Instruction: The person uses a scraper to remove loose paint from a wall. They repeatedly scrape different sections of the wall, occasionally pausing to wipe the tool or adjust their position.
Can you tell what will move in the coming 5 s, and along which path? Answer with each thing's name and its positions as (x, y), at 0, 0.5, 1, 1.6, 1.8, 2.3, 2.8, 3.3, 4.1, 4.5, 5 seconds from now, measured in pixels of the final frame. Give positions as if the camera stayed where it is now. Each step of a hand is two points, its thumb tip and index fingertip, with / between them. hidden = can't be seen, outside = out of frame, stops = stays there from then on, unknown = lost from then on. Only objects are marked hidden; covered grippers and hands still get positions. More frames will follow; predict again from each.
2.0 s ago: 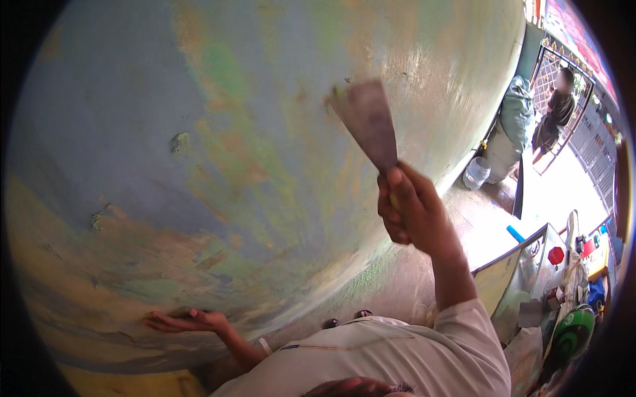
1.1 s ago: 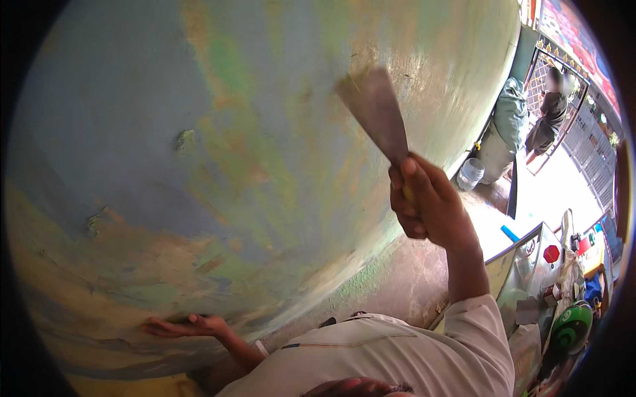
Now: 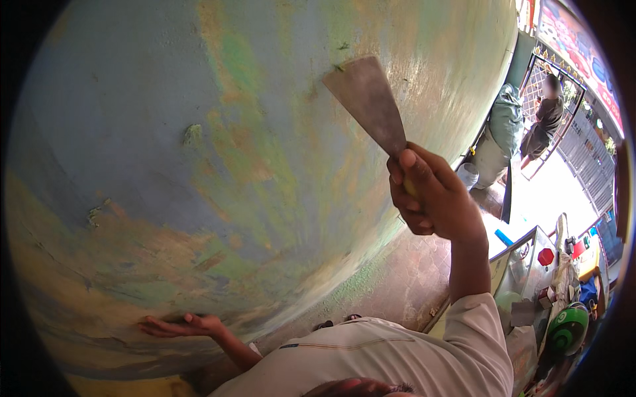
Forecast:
metal paint scraper with wooden handle: (384, 127) (377, 125) (378, 128) (381, 119) (375, 96) (380, 150) (348, 181) (346, 172) (351, 168) (391, 144) (346, 161)
right hand: (407, 138)/(399, 175) (398, 136)/(390, 178) (408, 133)/(391, 174) (414, 129)/(398, 174) (407, 113)/(392, 158) (388, 169)/(378, 187) (363, 192)/(367, 223) (366, 183)/(367, 216) (363, 169)/(366, 209) (399, 170)/(376, 173) (374, 192)/(347, 207)

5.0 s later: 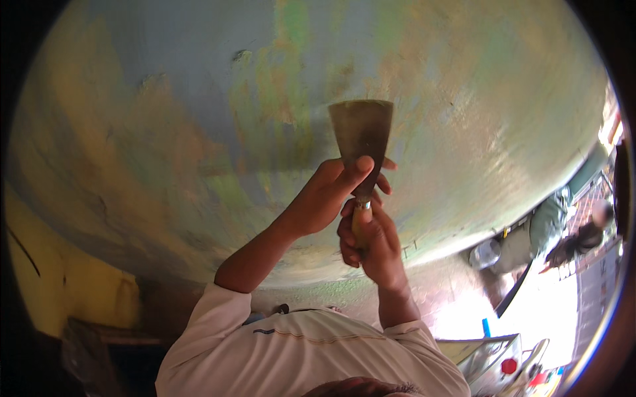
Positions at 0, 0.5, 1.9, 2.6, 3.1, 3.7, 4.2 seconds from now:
metal paint scraper with wooden handle: (363, 171) (384, 157) (389, 154) (397, 144) (391, 142) (388, 135) (398, 110)
left hand: (366, 158)/(385, 170) (386, 130)/(398, 149) (396, 111)/(414, 136) (408, 108)/(418, 126) (399, 91)/(417, 122) (400, 77)/(415, 98) (400, 55)/(425, 89)
right hand: (371, 209)/(345, 210) (381, 207)/(366, 215) (387, 195)/(372, 199) (392, 186)/(374, 196) (393, 182)/(368, 190) (387, 163)/(366, 176) (406, 146)/(385, 163)

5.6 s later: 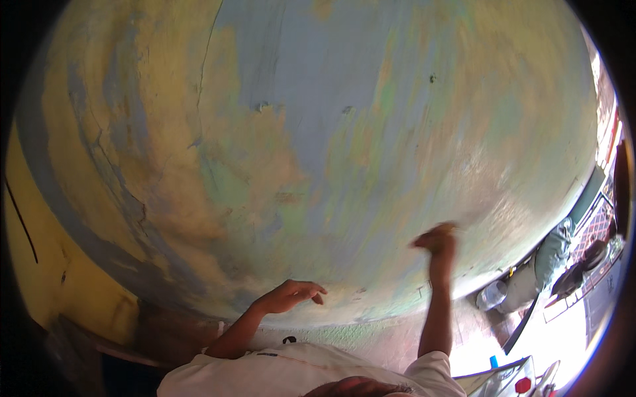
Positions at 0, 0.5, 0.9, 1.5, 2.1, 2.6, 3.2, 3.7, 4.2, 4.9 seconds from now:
metal paint scraper with wooden handle: (463, 224) (350, 240) (327, 216) (339, 179) (349, 187) (357, 184) (358, 186) (364, 173) (371, 143) (370, 153)
left hand: (314, 293)/(324, 294) (319, 265)/(331, 227) (329, 194)/(337, 199) (343, 140)/(345, 154) (354, 149)/(356, 164) (359, 141)/(362, 159) (360, 133)/(363, 151) (364, 121)/(369, 140) (368, 100)/(372, 117) (367, 93)/(370, 115)
right hand: (445, 234)/(433, 240) (327, 271)/(328, 271) (333, 246)/(319, 247) (348, 211)/(327, 213) (353, 222)/(334, 227) (363, 215)/(345, 225) (361, 208)/(341, 217) (373, 196)/(351, 205) (386, 178)/(358, 187) (376, 169)/(354, 185)

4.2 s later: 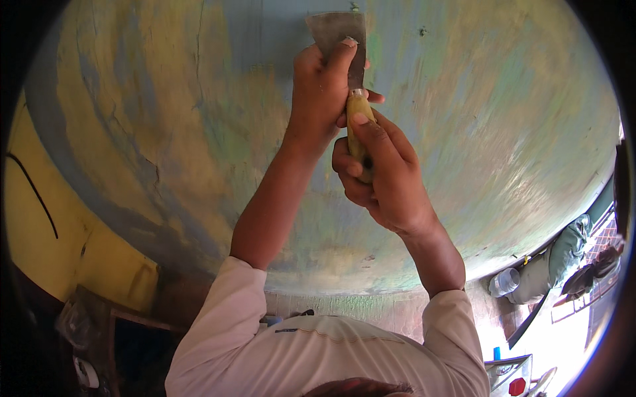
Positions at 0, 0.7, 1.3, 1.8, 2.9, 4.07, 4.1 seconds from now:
metal paint scraper with wooden handle: (356, 87) (358, 99) (352, 78) (362, 29) (418, 216) (408, 241) (412, 240)
left hand: (351, 46)/(361, 65) (355, 42)/(362, 64) (352, 20)/(359, 42) outside (301, 254)/(307, 251) outside outside
right hand: (370, 121)/(342, 131) (360, 113)/(339, 129) (354, 92)/(336, 111) (378, 37)/(356, 52) (384, 226)/(388, 228) (381, 253)/(382, 256) (385, 248)/(385, 252)

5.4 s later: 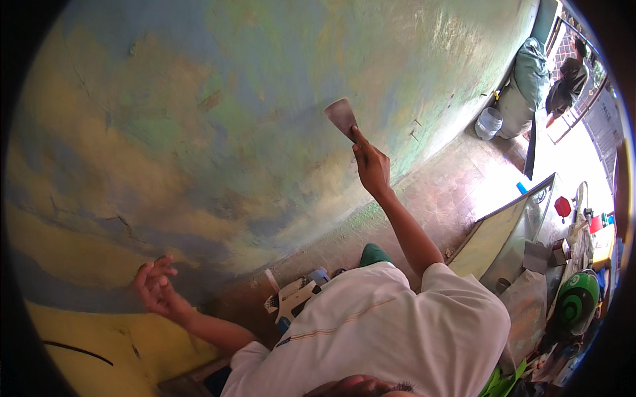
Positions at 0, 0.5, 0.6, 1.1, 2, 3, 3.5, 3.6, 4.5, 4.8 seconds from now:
left hand: (159, 281)/(146, 262) (224, 197)/(167, 187) (233, 180)/(168, 171) (230, 179)/(163, 177) (228, 177)/(162, 179) stops
right hand: (356, 146)/(355, 125) (352, 148)/(350, 130) (351, 150)/(348, 132) (351, 146)/(347, 127) (353, 146)/(352, 124) (355, 144)/(353, 122) (358, 144)/(357, 121) (358, 143)/(356, 121) (364, 134)/(362, 113) (358, 135)/(355, 113)

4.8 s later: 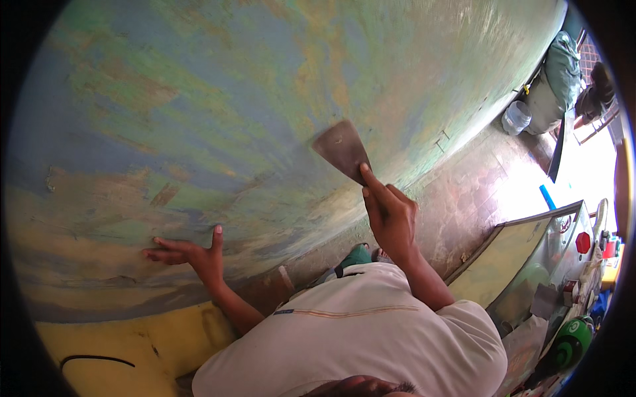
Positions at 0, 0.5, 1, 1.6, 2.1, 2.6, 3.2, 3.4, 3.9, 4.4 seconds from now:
metal paint scraper with wooden handle: (356, 168) (355, 162) (349, 158) (349, 161) (337, 163) (329, 146) (330, 139) (326, 127) (328, 122) (340, 119)
right hand: (368, 189)/(365, 162) (365, 183)/(362, 153) (365, 185)/(361, 154) (360, 182)/(355, 152) (352, 191)/(345, 161) (348, 182)/(342, 149) (352, 169)/(342, 133) (357, 169)/(345, 131) (353, 166)/(345, 125) (367, 158)/(356, 120)

